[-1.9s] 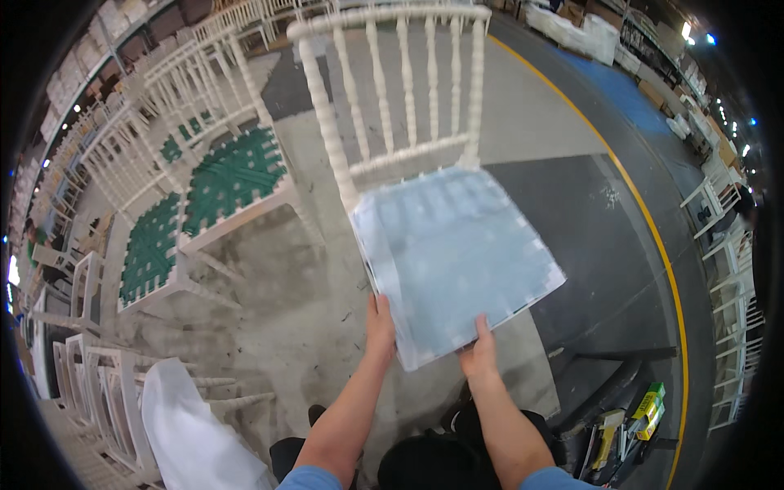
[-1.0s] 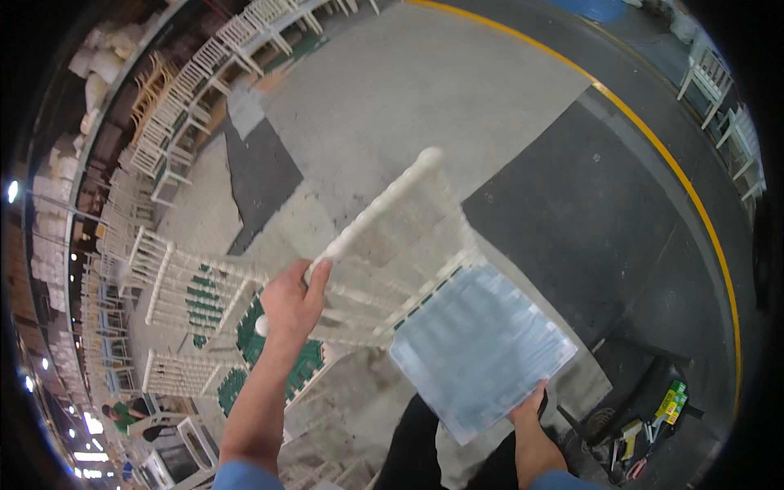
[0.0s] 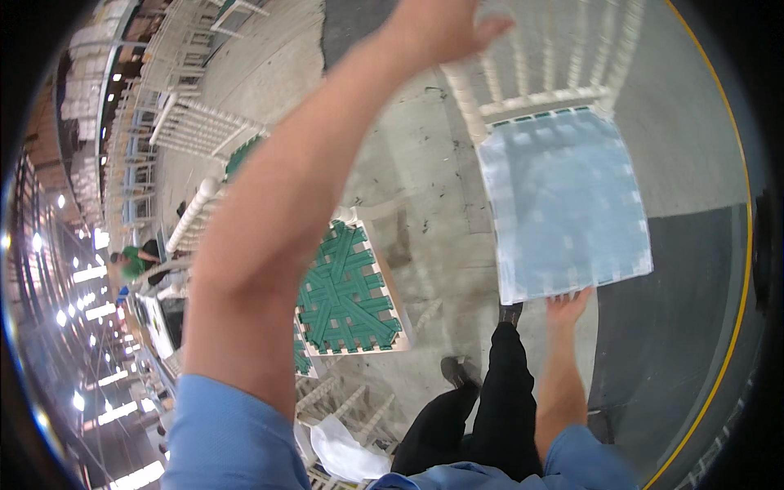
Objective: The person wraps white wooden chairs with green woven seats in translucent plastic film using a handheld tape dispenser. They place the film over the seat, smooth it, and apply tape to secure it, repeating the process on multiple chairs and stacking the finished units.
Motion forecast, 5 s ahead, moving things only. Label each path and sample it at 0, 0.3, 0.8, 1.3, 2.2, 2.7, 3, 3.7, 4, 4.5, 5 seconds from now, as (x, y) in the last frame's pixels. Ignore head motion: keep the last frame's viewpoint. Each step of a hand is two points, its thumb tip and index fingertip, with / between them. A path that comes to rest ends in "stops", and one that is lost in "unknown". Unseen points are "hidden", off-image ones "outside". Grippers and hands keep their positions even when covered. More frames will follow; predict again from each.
white wooden chair with covered seat: (557, 147) (552, 165) stops
white wooden chair with green woven seat: (333, 282) (333, 282) (353, 306) (390, 337) (433, 399) (446, 374) (438, 398) stops
translucent white sheet: (345, 451) (345, 451) (345, 451) (345, 451) (345, 451) (331, 423) (326, 442) outside outside outside outside
left hand: (509, 25)/outside (400, 357)/(399, 345) (353, 407)/(354, 399) (354, 372)/(357, 368) (407, 430)/(394, 421) (317, 427)/(307, 429) (302, 441)/(303, 433) outside/(307, 474) (362, 470)/(348, 460) (396, 476)/(387, 470) outside
right hand: (592, 284)/(576, 274) (416, 308)/(432, 299) (443, 339)/(458, 326) (468, 370)/(478, 359) (510, 424)/(518, 413) (508, 436)/(519, 429) (474, 449)/(480, 443) outside/(342, 487) outside outside outside

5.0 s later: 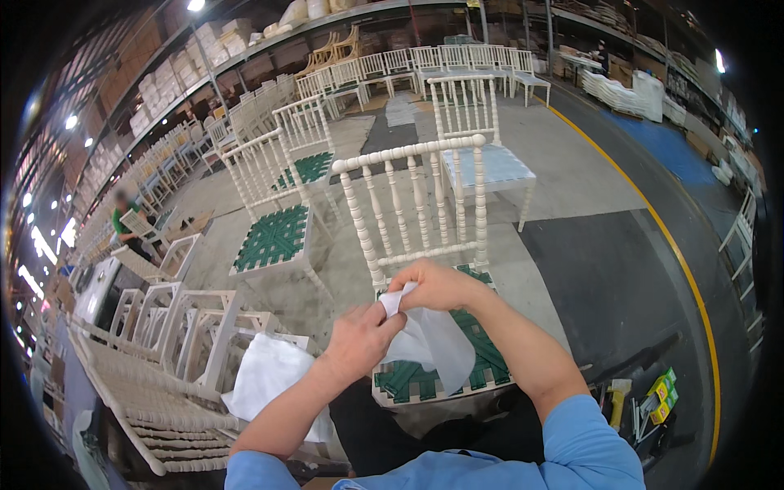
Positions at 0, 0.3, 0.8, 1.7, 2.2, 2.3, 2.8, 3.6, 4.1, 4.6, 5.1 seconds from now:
translucent white sheet: (425, 339) (409, 326) (406, 321) (450, 409) (454, 363) (441, 361) (450, 336) (444, 325) stops
left hand: (388, 327)/(399, 319) (391, 318)/(393, 309) (390, 306)/(386, 305) (346, 424)/(351, 414) (372, 315)/(367, 316) (366, 311)/(361, 311) (436, 340)/(433, 319) (389, 333)/(382, 337) (371, 351)/(360, 344) (506, 365)/(512, 340) (508, 364)/(520, 347)
right hand: (398, 303)/(394, 293) (427, 315)/(433, 291) (405, 362)/(429, 327) (551, 409)/(543, 400) (498, 282)/(499, 279) (487, 282)/(489, 280) (510, 288)/(515, 289) (513, 342)/(516, 332) (508, 350)/(516, 338) (606, 378)/(615, 373) (608, 397)/(617, 387)

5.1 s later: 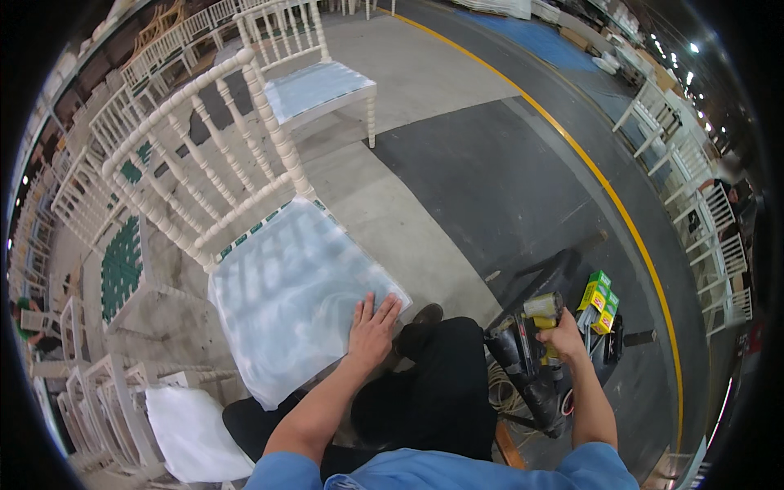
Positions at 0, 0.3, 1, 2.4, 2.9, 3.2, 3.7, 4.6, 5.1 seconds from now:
translucent white sheet: (300, 298) (300, 298) (306, 298) (308, 291) (306, 289) (304, 287) (305, 288) (292, 284) (295, 286)
yellow pneumatic staple gun: (543, 321) (474, 242) (420, 291) (360, 230) (344, 209) (342, 201) (326, 191) (340, 178) (410, 271)
left hand: (394, 321)/(401, 298) (394, 324)/(403, 302) (401, 326)/(408, 305) (352, 252)/(346, 230) (336, 231)/(331, 213) (332, 227)/(327, 210) (327, 221)/(322, 206) (273, 242)/(262, 228) (269, 365)/(267, 369)
right hand: (535, 329)/(543, 312) (468, 261)/(464, 227) (438, 299)/(409, 287) (387, 244)/(356, 235) (371, 225)/(343, 215) (368, 218)/(341, 207) (348, 207)/(337, 197) (346, 191)/(352, 184) (417, 267)/(420, 243)

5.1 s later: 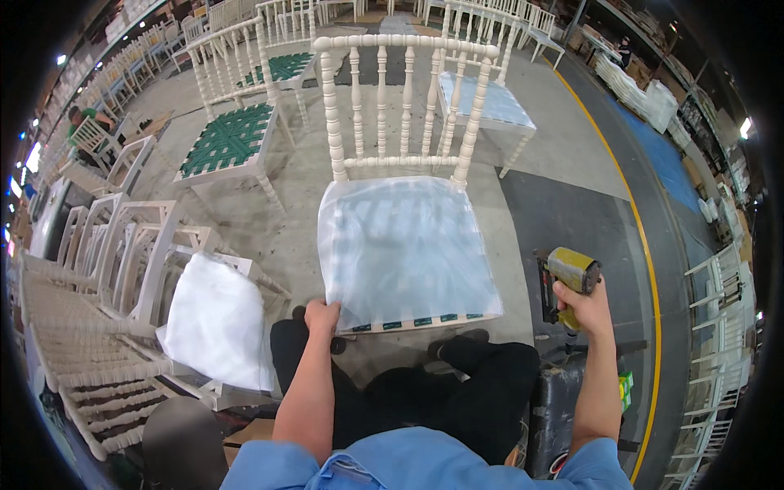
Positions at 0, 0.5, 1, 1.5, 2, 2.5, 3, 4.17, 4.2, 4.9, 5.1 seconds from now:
white wooden chair with green woven seat: (402, 208) (408, 196) (414, 193) (412, 200) (412, 200) (412, 200) (412, 200) (368, 198) (367, 196) (358, 215) (361, 216)
translucent white sheet: (404, 251) (419, 236) (428, 235) (422, 244) (422, 243) (423, 243) (417, 243) (375, 247) (374, 246) (388, 260) (398, 257)
yellow pneumatic staple gun: (566, 282) (572, 322) (568, 281) (534, 278) (514, 287) (485, 301) (451, 312) (570, 398) (562, 401) (574, 396) (574, 396)
left hand: (338, 303)/(331, 306) (372, 289)/(368, 295) (378, 300)/(376, 307) (373, 319)/(369, 325) (374, 321)/(372, 326) (376, 321)/(375, 325) (379, 320)/(379, 324) (322, 270)/(318, 272) (325, 265)/(326, 270) (340, 293)/(351, 297) (363, 302)/(378, 302)
right hand: (553, 286)/(557, 271) (559, 331)/(571, 298) (561, 272)/(560, 269) (519, 269)/(522, 274) (497, 283)/(502, 287) (467, 296)/(472, 299) (430, 309)/(436, 314) (589, 381)/(572, 377) (581, 385)/(566, 384) (466, 338)/(476, 336) (442, 305)/(438, 312)

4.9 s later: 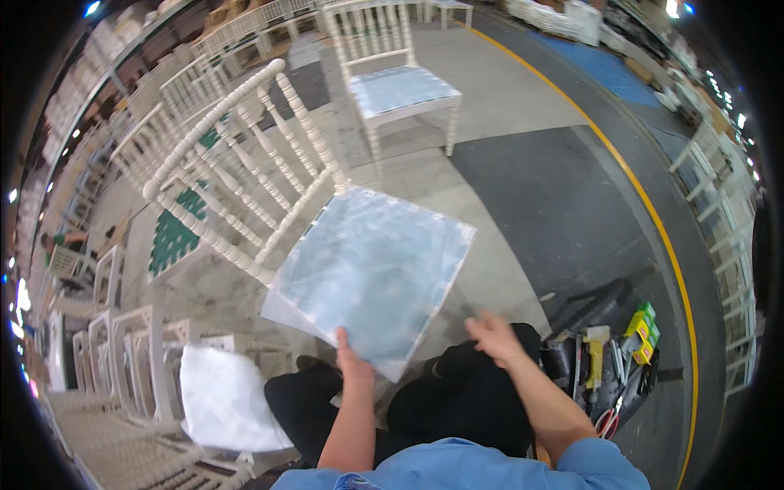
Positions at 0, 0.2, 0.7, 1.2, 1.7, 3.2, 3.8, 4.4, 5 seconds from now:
translucent white sheet: (370, 276) (379, 269) (371, 267) (370, 270) (376, 267) (370, 261) (374, 261) (375, 259) (373, 265)
yellow pneumatic staple gun: (593, 353) (593, 353) (593, 353) (593, 353) (593, 353) (593, 353) (593, 353) (593, 353) (601, 334)
left hand: (337, 325)/(350, 324) (361, 325)/(376, 319) (363, 317)/(376, 322) (290, 314)/(295, 326) (291, 295)/(293, 299) (274, 299)/(263, 285) (421, 334)/(421, 346) (430, 337)/(427, 346) (423, 342)/(419, 350)
right hand: (474, 321)/(483, 316) (438, 298)/(438, 307) (437, 321)/(436, 328) (439, 330)/(442, 338) (435, 331)/(437, 337) (432, 338)/(441, 335) (432, 339)/(441, 332) (435, 338)/(436, 346) (595, 337)/(605, 331)

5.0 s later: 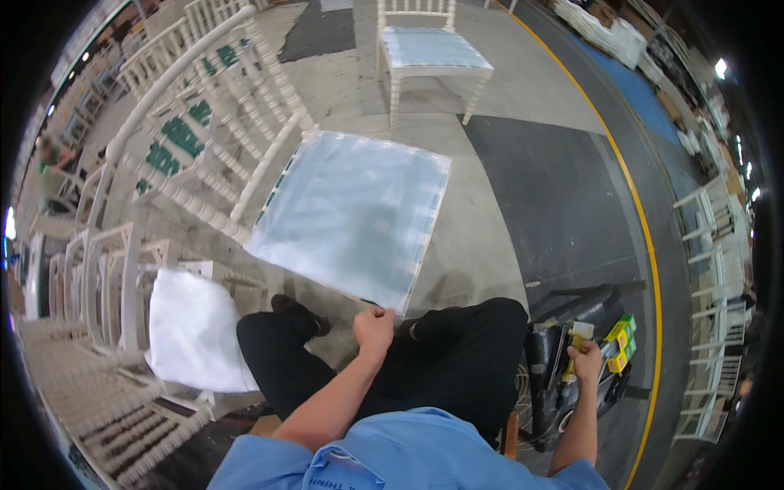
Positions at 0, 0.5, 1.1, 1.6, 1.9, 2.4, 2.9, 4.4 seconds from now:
white wooden chair with green woven seat: (304, 196) (304, 196) (304, 196) (304, 196) (307, 195) (359, 184) (351, 182) (339, 183)
translucent white sheet: (353, 218) (355, 217) (353, 218) (357, 218) (359, 219) (387, 230) (384, 226) (380, 220)
yellow pneumatic staple gun: (575, 347) (573, 327) (416, 302) (434, 295) (473, 303) (464, 308) (452, 305) (333, 275)
left hand: (389, 308)/(385, 315) (399, 309)/(395, 313) (405, 310)/(401, 314) (335, 264)/(322, 281) (311, 241)/(297, 254) (320, 218)/(310, 225) (331, 260)/(322, 273) (341, 274)/(338, 276)
right hand: (568, 348)/(580, 344) (559, 327)/(567, 312) (425, 324)/(427, 307) (436, 317)/(438, 299) (468, 321)/(471, 300) (462, 337)/(465, 295) (450, 333)/(450, 286) (355, 290)/(333, 272)

